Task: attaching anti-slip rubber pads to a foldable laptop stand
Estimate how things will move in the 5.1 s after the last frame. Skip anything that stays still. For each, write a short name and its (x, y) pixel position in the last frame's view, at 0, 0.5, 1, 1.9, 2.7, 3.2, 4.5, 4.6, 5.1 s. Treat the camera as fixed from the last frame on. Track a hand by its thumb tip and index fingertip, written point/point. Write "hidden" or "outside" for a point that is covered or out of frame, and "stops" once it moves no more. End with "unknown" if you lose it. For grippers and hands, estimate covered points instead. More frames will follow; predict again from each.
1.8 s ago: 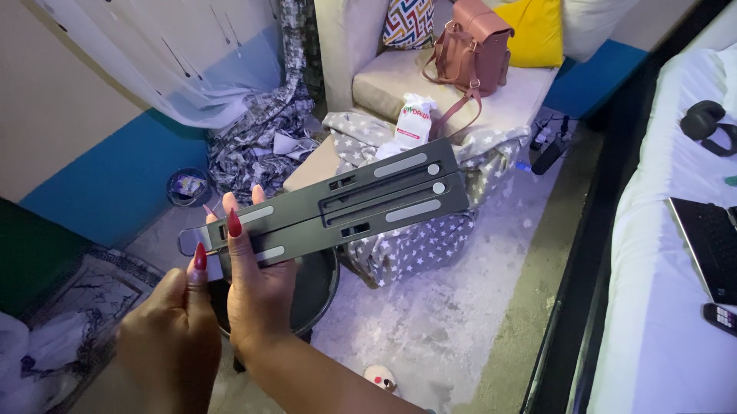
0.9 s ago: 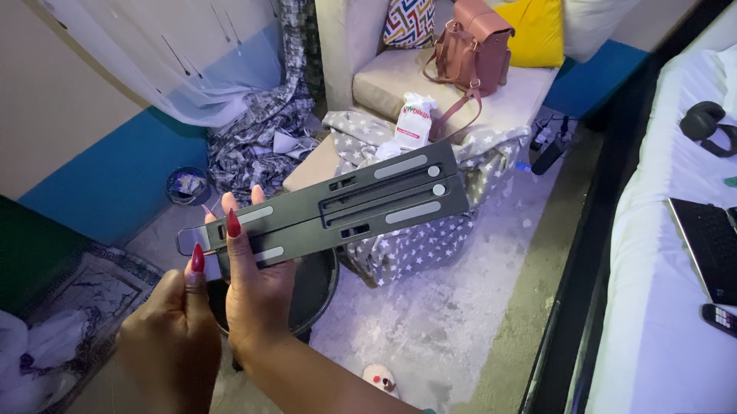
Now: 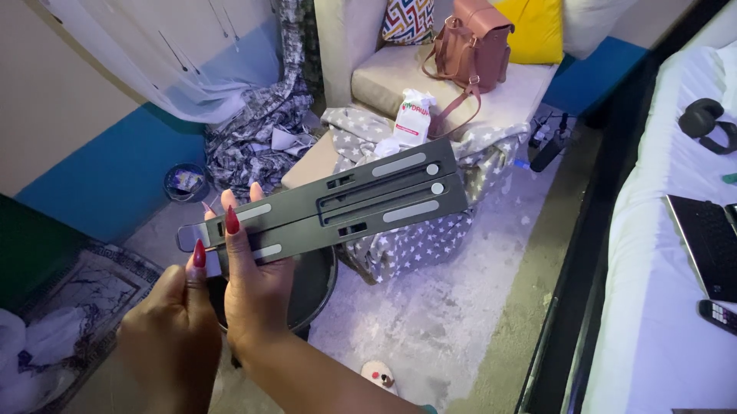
left hand: (196, 257)/(199, 292) (199, 259)/(203, 297) (199, 257)/(200, 295) (193, 259)/(204, 288) (200, 257)/(200, 290) (204, 258)/(196, 298) (193, 267)/(188, 312) (191, 267)/(185, 316) (196, 288)/(190, 314)
right hand: (230, 221)/(252, 188) (232, 221)/(253, 191) (229, 221)/(249, 189) (228, 221)/(251, 191) (228, 225)/(252, 193) (230, 228)/(251, 194) (226, 224)/(248, 198) (230, 223)/(251, 199) (241, 222)/(257, 205)

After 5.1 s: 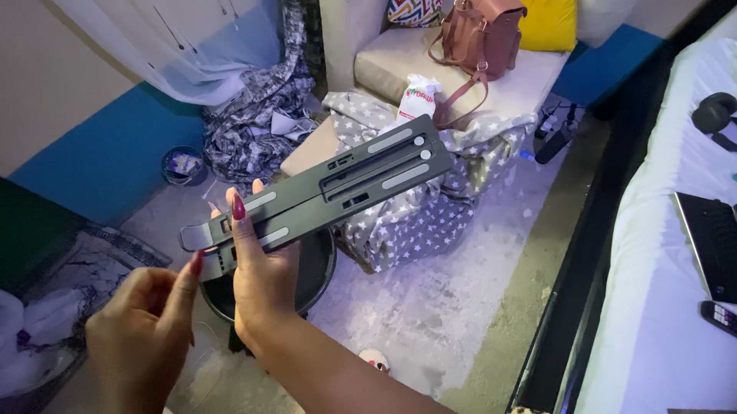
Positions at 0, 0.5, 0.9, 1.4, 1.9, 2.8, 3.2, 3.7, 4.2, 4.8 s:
left hand: (190, 269)/(184, 295) (190, 269)/(185, 291) (189, 267)/(183, 286) (184, 268)/(183, 291) (187, 264)/(185, 287) (198, 267)/(186, 287) (204, 271)/(188, 289) (197, 266)/(183, 285) (198, 262)/(187, 280) (208, 264)/(192, 284)
right hand: (236, 205)/(254, 187) (226, 216)/(245, 192) (225, 219)/(249, 193) (224, 214)/(245, 196) (228, 215)/(248, 192) (226, 212)/(248, 192) (225, 214)/(246, 193) (226, 209)/(243, 183) stops

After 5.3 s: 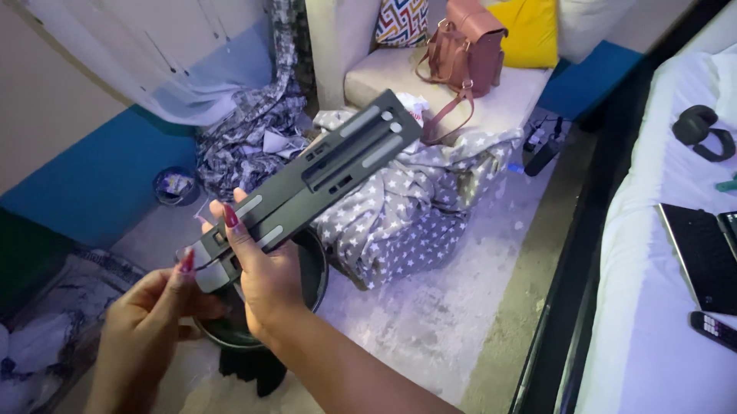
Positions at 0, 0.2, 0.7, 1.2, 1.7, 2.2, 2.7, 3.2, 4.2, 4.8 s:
black foldable laptop stand: (303, 190) (298, 167) (255, 129) (258, 154) (486, 284) outside outside hidden hidden hidden
left hand: (182, 266)/(205, 282) (208, 261)/(224, 276) (234, 255)/(247, 265) (235, 283)/(255, 288) (343, 358)/(317, 287) outside outside outside unknown
right hand: (232, 221)/(237, 196) (233, 201)/(228, 181) (206, 190)/(189, 170) (205, 224)/(198, 208) (407, 288)/(409, 261) outside outside outside unknown

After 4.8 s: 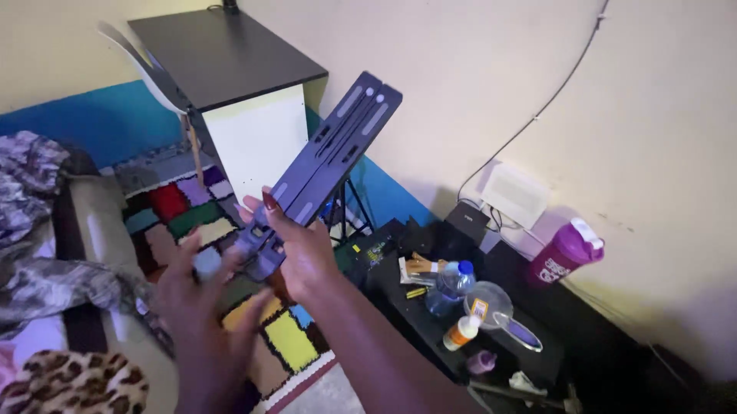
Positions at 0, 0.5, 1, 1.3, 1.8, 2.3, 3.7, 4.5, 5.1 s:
black foldable laptop stand: (319, 174) (291, 91) (250, 64) (222, 37) outside outside outside outside (211, 4)
left hand: (267, 295)/(236, 255) (283, 200)/(296, 203) (261, 157)/(264, 159) (226, 109)/(235, 117) (179, 62)/(179, 58) (162, 33)/(167, 30) (189, 1)/(194, 11) outside/(204, 2) (213, 5)/(210, 19)
right hand: (269, 208)/(264, 193) (278, 140)/(259, 130) (249, 87)/(231, 83) (221, 66)/(207, 65) (154, 19)/(146, 19) outside outside outside outside/(196, 6)

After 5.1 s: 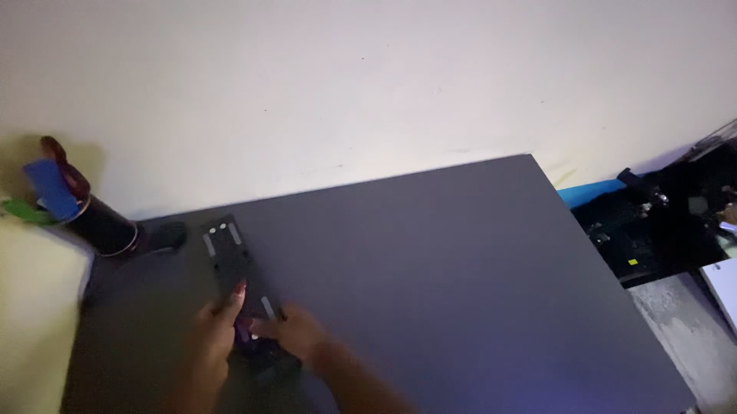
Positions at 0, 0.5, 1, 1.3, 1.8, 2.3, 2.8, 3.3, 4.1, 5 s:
black foldable laptop stand: (245, 293) (269, 293) (308, 299) (298, 299) (285, 293) (294, 298) (367, 250) (368, 281) (358, 268) (360, 268)
left hand: (242, 288)/(239, 307) (228, 291)/(218, 308) (283, 294)/(267, 281) (268, 297)/(246, 285) (260, 289)/(238, 285) (269, 294)/(256, 305) (359, 285)/(352, 265) (357, 256)/(358, 266) (339, 243)/(344, 257) (340, 246)/(340, 261)
right hand: (253, 325)/(256, 332) (303, 304)/(299, 313) (324, 316)/(354, 307) (327, 305)/(351, 286) (318, 307)/(336, 295) (311, 310)/(334, 312) (367, 252)/(332, 255) (372, 283)/(340, 288) (357, 282)/(339, 277) (360, 282)/(339, 283)

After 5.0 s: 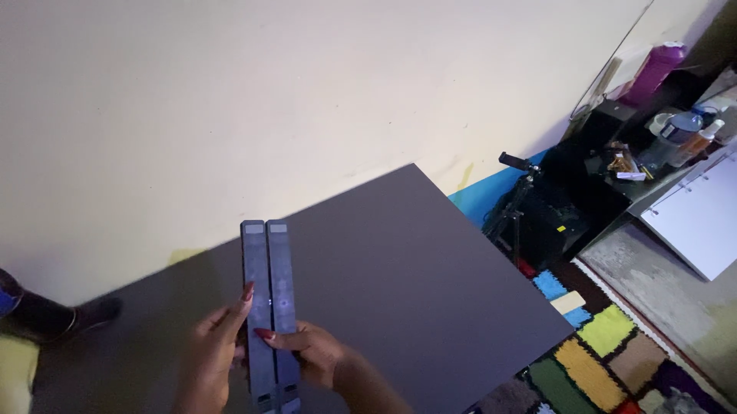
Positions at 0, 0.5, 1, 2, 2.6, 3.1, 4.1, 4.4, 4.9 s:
black foldable laptop stand: (271, 316) (275, 314) (276, 315) (277, 316) (277, 318) (283, 333) (295, 307) (301, 286) (304, 281)
left hand: (245, 301)/(253, 315) (241, 297)/(253, 321) (244, 300)/(256, 316) (270, 311)/(270, 313) (259, 305)/(260, 313) (266, 321)/(270, 336) (251, 331)/(258, 331) (247, 340)/(256, 329) (254, 334)/(259, 319)
right hand: (267, 331)/(255, 337) (271, 335)/(258, 333) (272, 335)/(261, 333) (276, 337)/(272, 338) (299, 301)/(278, 323) (302, 317)/(282, 342) (299, 318)/(282, 323) (307, 293)/(284, 294) (300, 295)/(286, 283)

